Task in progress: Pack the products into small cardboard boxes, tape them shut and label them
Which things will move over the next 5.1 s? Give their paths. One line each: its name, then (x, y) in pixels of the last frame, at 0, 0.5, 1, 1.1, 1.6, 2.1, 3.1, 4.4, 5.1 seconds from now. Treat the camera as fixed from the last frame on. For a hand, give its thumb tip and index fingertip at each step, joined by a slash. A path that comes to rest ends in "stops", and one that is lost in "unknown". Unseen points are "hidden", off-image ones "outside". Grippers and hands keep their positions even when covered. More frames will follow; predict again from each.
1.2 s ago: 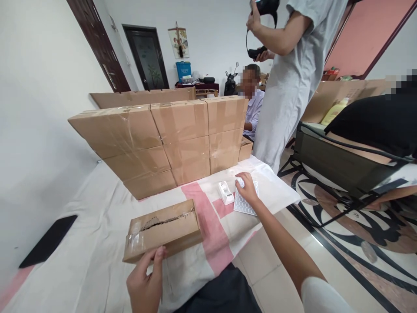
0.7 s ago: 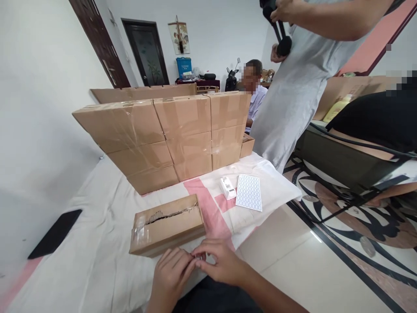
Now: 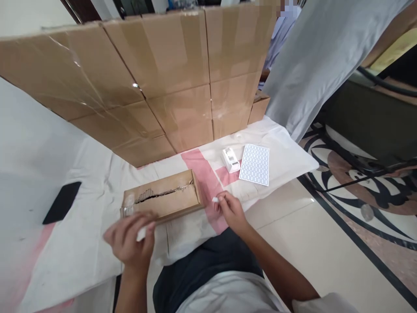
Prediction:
small taped cardboard box: (162, 198) (165, 197) (163, 197) (164, 197) (162, 196) (162, 195) (178, 195) hidden hidden
small white label sticker: (216, 200) (203, 189) (200, 190) (200, 192) (198, 190) (198, 188) hidden hidden hidden
left hand: (154, 220)/(151, 216) (136, 215)/(140, 201) (135, 214)/(140, 200) (135, 215)/(140, 200) (134, 215)/(140, 200) (133, 213)/(138, 200) (122, 207)/(126, 193) (134, 194)/(136, 187) (79, 177)/(92, 180)
right hand: (218, 197)/(217, 205) (206, 188)/(202, 191) (205, 203)/(199, 194) (203, 205)/(198, 194) (204, 210)/(198, 192) (205, 202)/(198, 184) (198, 219)/(206, 182) (231, 134)/(239, 135) (78, 169)/(83, 167)

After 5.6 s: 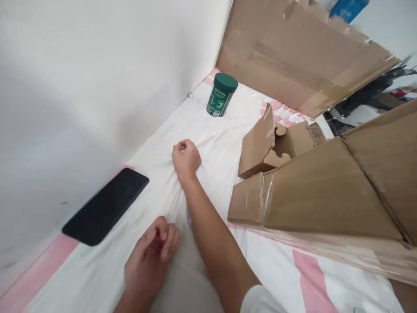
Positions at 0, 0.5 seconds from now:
left hand: (154, 231)/(160, 247) (216, 110)/(208, 106)
right hand: (177, 145)/(176, 146) (274, 122)/(270, 109)

